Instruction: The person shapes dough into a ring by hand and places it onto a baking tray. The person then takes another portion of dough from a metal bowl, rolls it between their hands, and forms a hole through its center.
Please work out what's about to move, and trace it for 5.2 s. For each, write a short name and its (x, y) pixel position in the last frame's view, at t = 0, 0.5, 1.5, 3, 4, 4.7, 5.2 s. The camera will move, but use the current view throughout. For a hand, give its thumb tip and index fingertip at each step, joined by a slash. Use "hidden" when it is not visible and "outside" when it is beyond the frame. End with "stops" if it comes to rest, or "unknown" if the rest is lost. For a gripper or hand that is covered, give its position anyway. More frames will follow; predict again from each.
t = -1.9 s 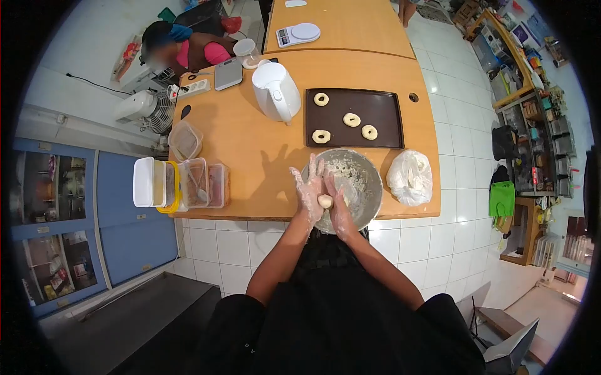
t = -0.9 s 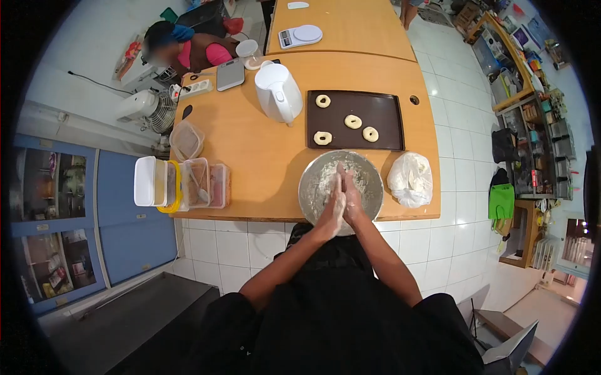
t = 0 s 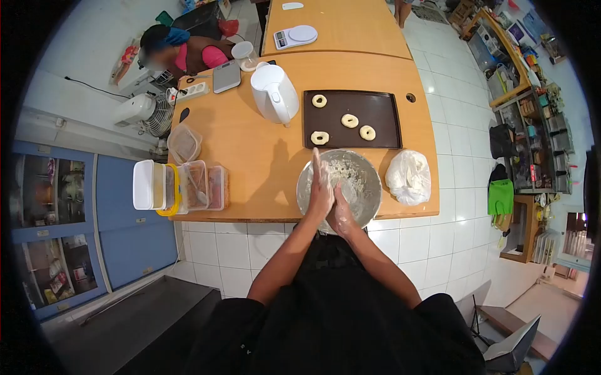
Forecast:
small piece of pale dough: hidden (341, 200) (341, 202) (329, 193) hidden hidden (339, 192)
left hand: (332, 171)/(322, 154) (337, 188)/(333, 168) (337, 183)/(330, 157) (348, 186)/(314, 165) (339, 178)/(325, 154) (344, 187)/(343, 166) (297, 169)/(329, 157)
right hand: (343, 181)/(323, 177) (364, 166)/(340, 158) (364, 166)/(335, 157) (367, 174)/(333, 166) (348, 181)/(325, 176) (354, 176)/(336, 173) (351, 170)/(342, 163)

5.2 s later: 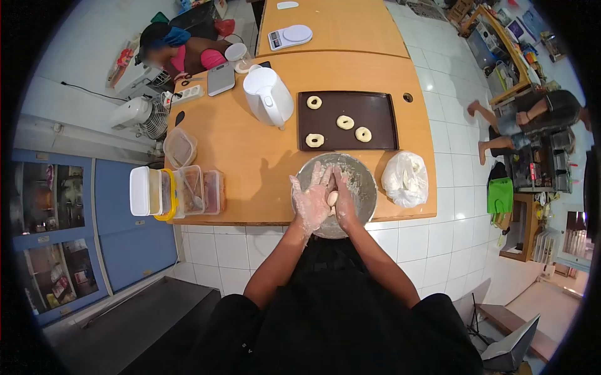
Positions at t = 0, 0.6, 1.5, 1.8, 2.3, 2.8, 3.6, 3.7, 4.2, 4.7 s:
small piece of pale dough: (332, 198) (323, 198) (322, 212) (316, 225) (318, 231) (332, 222) hidden hidden hidden hidden
left hand: (289, 176)/(323, 163) (284, 164)/(303, 152) (278, 165)/(303, 148) (275, 167)/(294, 153) (275, 167)/(294, 155) (274, 170)/(289, 161) (319, 190)/(321, 183) (330, 186)/(328, 178) (321, 181)/(317, 176) (329, 174)/(319, 164)
right hand: (344, 176)/(336, 169) (326, 183)/(322, 171) (329, 196)/(311, 193) (320, 208)/(308, 207) (318, 211)/(315, 215) (334, 203)/(329, 206) (335, 189)/(325, 182) (342, 179)/(330, 174) (340, 182)/(320, 181) (356, 172)/(333, 173)

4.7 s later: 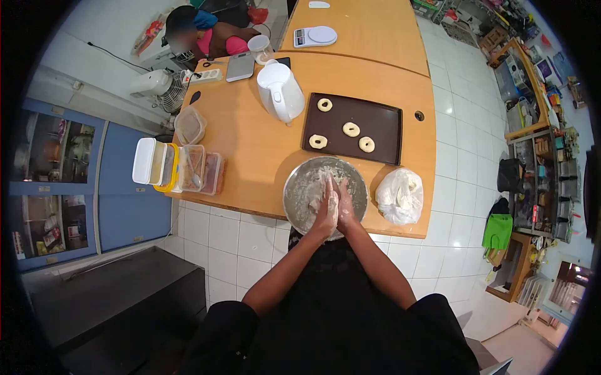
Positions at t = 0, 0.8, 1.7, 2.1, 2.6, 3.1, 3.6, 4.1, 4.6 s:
left hand: (321, 176)/(314, 165) (333, 191)/(322, 172) unknown
right hand: (348, 180)/(327, 176) (349, 177)/(331, 171) (342, 179)/(323, 173) (338, 180)/(319, 176) (340, 184)/(318, 176) (349, 177)/(326, 170) (358, 175)/(339, 170) (331, 184)/(320, 175) (341, 180)/(322, 175)

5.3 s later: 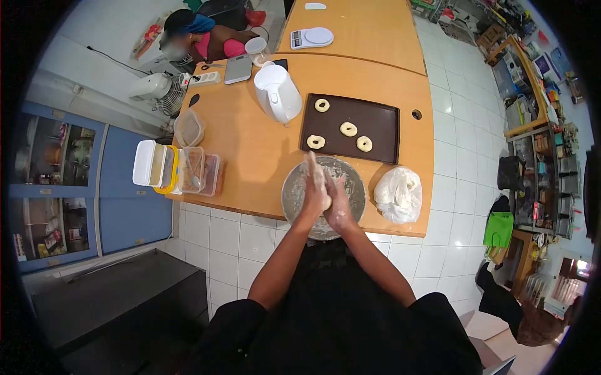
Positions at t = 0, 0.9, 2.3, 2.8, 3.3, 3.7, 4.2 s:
left hand: (320, 173)/(312, 157) (316, 179)/(320, 161) (332, 192)/(324, 172) (314, 174)/(304, 158) unknown

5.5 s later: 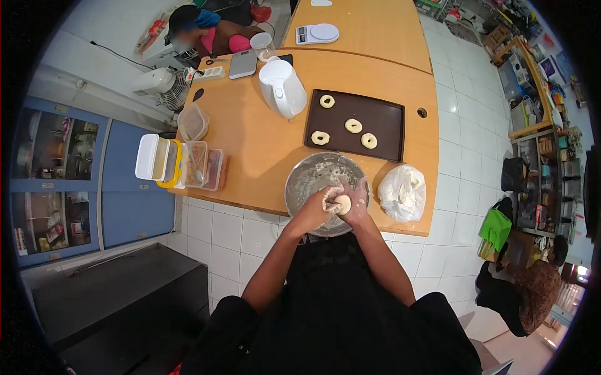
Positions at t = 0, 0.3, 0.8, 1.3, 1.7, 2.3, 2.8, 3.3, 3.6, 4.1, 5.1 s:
small piece of pale dough: (342, 203) (331, 200) (329, 195) (330, 196) (329, 195) (327, 196) (327, 197) (328, 197) stops
left hand: (341, 207)/(343, 194) (330, 201)/(332, 193) (326, 196)/(327, 189) (330, 202)/(330, 195) (327, 197)/(328, 194) (323, 198)/(324, 193) (325, 203)/(326, 195) stops
right hand: (367, 176)/(337, 177) (340, 184)/(328, 190) (337, 190)/(334, 192) (335, 192)/(333, 191) (334, 191)/(330, 192) (332, 196)/(330, 192) (331, 198)/(329, 194) (330, 200)/(329, 199) (333, 200)/(333, 199) (336, 198)/(333, 194) (338, 199)/(335, 196)

